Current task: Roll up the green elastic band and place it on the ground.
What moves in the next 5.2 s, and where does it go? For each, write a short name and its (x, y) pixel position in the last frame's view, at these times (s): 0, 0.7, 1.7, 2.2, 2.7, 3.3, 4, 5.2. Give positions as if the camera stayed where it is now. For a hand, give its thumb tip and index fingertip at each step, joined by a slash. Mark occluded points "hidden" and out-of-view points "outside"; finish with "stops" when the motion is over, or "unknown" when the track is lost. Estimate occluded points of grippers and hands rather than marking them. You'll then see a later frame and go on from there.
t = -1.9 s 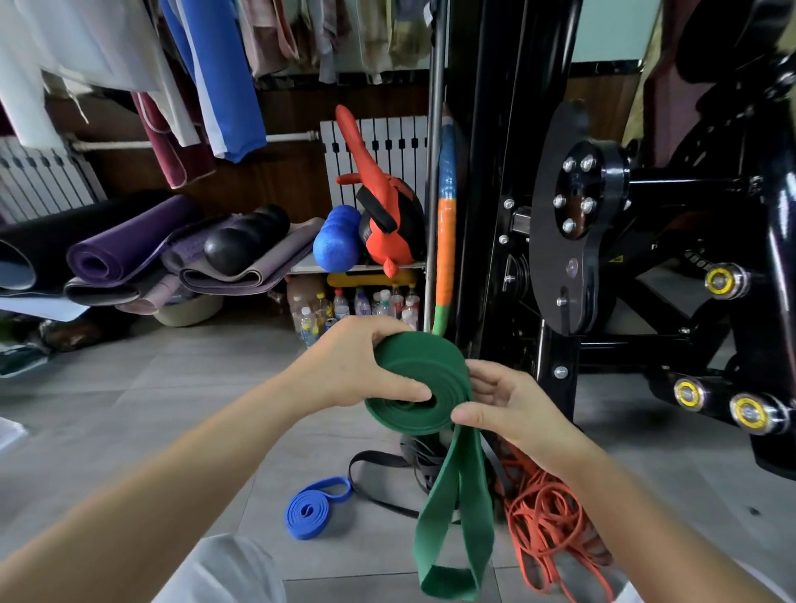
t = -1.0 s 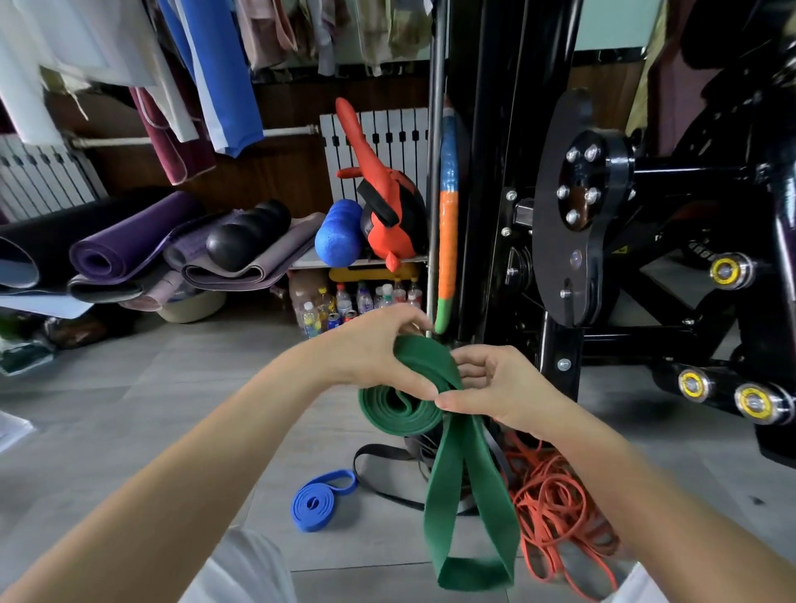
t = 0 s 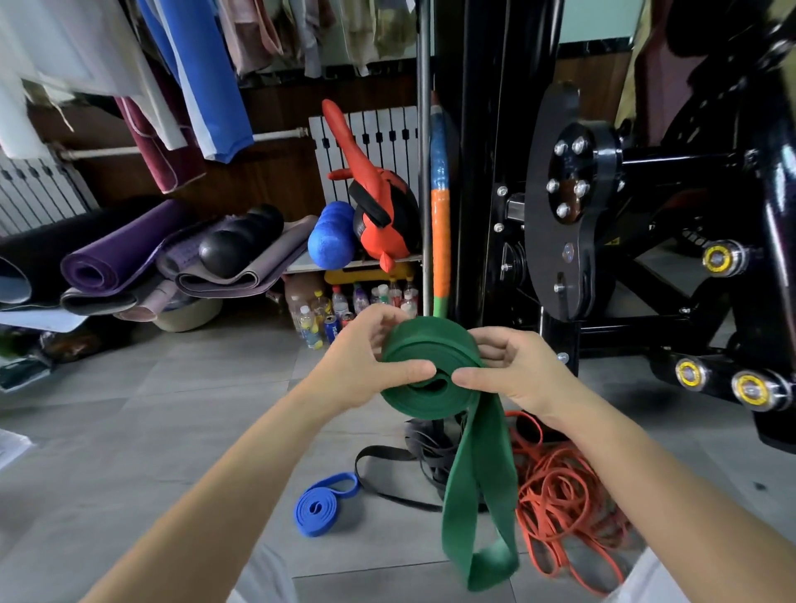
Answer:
green elastic band: (432, 372) (424, 387) (418, 353) (419, 360) (401, 370) (372, 346) (396, 393) (415, 376)
left hand: (437, 373)/(416, 324) (432, 406)/(434, 332) (425, 345)/(400, 318) (429, 353)/(418, 289) (416, 356)/(410, 323) (373, 322)/(369, 305) (414, 386)/(408, 347) (404, 348)/(398, 336)
right hand: (456, 382)/(448, 341) (432, 390)/(424, 350) (458, 361)/(443, 321) (442, 372)/(439, 334) (454, 414)/(448, 379) (487, 464)/(492, 461) (424, 394)/(426, 339) (450, 400)/(443, 366)

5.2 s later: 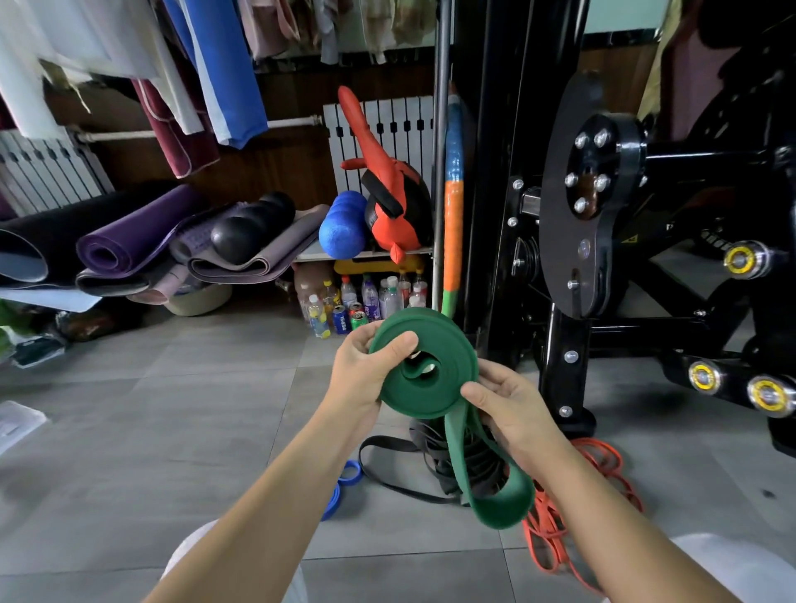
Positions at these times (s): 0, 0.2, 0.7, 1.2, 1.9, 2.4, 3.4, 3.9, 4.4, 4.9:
green elastic band: (424, 367) (433, 367) (417, 413) (418, 371) (429, 350) (412, 336) (399, 402) (340, 349) (321, 400) (335, 438)
left hand: (415, 338)/(409, 326) (427, 343)/(408, 330) (448, 415)/(440, 372) (428, 358)/(426, 330) (427, 352)/(416, 332) (415, 338)/(402, 335) (428, 372)/(405, 360) (338, 317)/(325, 327) (317, 377)/(310, 391) (330, 509)/(306, 481)
right hand: (459, 392)/(453, 358) (464, 380)/(460, 353) (444, 407)/(437, 369) (466, 402)/(454, 364) (465, 360)/(450, 354) (443, 345)/(444, 331) (413, 381)/(425, 352) (350, 343)/(358, 319) (322, 393)/(341, 384) (340, 433)/(353, 426)

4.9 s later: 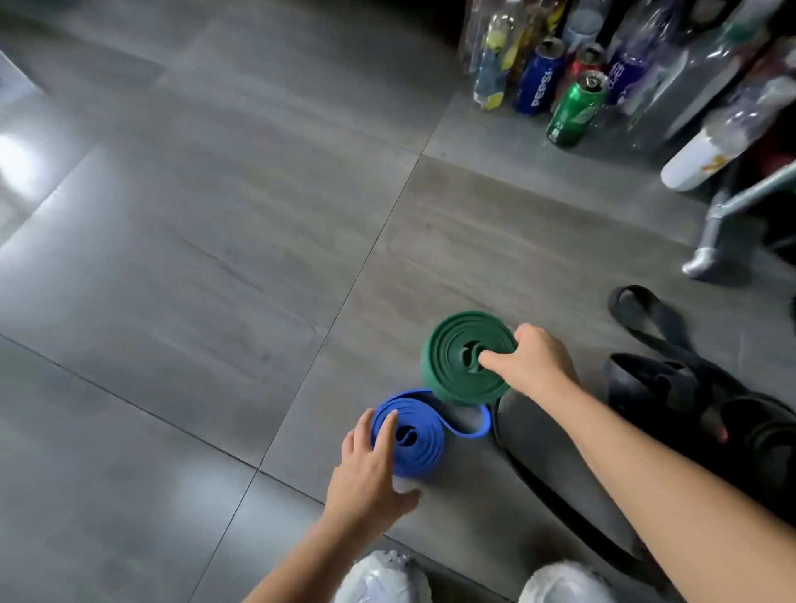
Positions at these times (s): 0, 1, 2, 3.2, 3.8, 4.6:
green elastic band: (469, 358) (446, 337) (442, 335) (446, 351) (446, 349) (456, 358)
rolled blue elastic band: (409, 436) (379, 406) (387, 397) (369, 395) (370, 364) (387, 392)
left hand: (422, 485)/(392, 405) (406, 438)/(394, 370) (416, 429)/(402, 367) (400, 423)/(382, 360) (421, 407)/(385, 328) (502, 449)/(491, 376)
right hand: (481, 355)/(513, 354) (447, 344)/(471, 358) (430, 342)/(451, 363) (440, 395)/(458, 309) (425, 394)/(454, 307) (588, 501)/(602, 423)

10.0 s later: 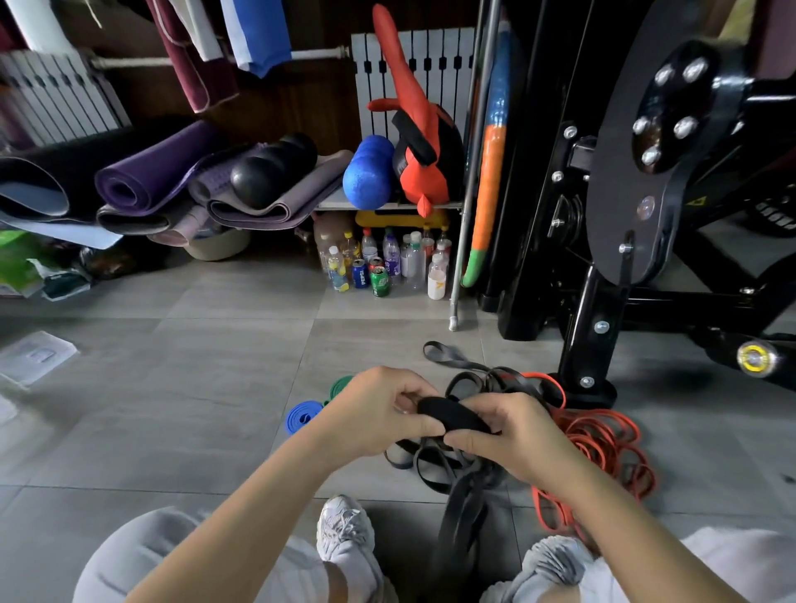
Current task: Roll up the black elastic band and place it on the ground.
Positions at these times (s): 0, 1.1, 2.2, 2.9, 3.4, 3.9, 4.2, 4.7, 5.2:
black elastic band: (450, 415) (445, 381) (466, 387) (463, 407) (457, 397) (444, 387) (448, 380) (455, 380) (450, 406)
left hand: (443, 428)/(450, 410) (423, 393)/(429, 376) (449, 398)/(459, 370) (449, 403)/(459, 392) (440, 406)/(444, 370) (437, 392)/(446, 367) (442, 386)/(443, 361) (439, 381)/(453, 357) (451, 412)/(482, 346)
right hand: (441, 438)/(439, 425) (460, 404)/(453, 382) (460, 414)/(458, 390) (450, 434)/(451, 411) (458, 415)/(448, 395) (446, 412)/(446, 388) (442, 404)/(442, 385) (460, 411)/(463, 379) (452, 422)/(443, 397)

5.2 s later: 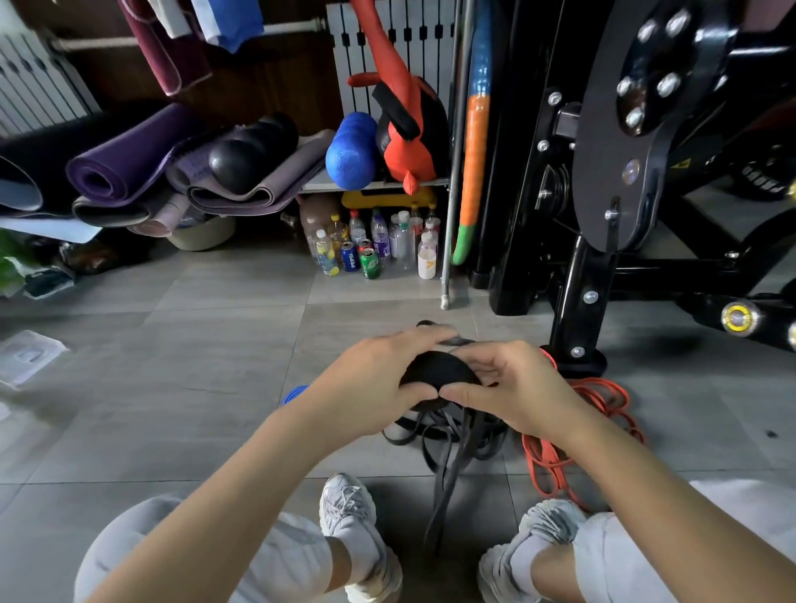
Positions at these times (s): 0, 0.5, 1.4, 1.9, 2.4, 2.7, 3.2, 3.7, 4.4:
black elastic band: (439, 377) (432, 355) (458, 358) (444, 265) (449, 321) (446, 301) (459, 322) (476, 302) (466, 268)
left hand: (441, 382)/(469, 316) (414, 356)/(426, 316) (436, 353)/(473, 318) (426, 268)/(433, 217) (446, 321)/(480, 281) (438, 300)/(455, 247) (452, 324)/(453, 287) (471, 305)/(488, 266) (452, 278)/(449, 239)
right hand: (442, 393)/(432, 368) (440, 377)/(444, 344) (446, 364)/(442, 344) (453, 295)/(455, 261) (452, 332)/(448, 303) (458, 338)/(455, 299) (468, 340)/(465, 314) (485, 319)/(485, 301) (480, 278)/(476, 265)

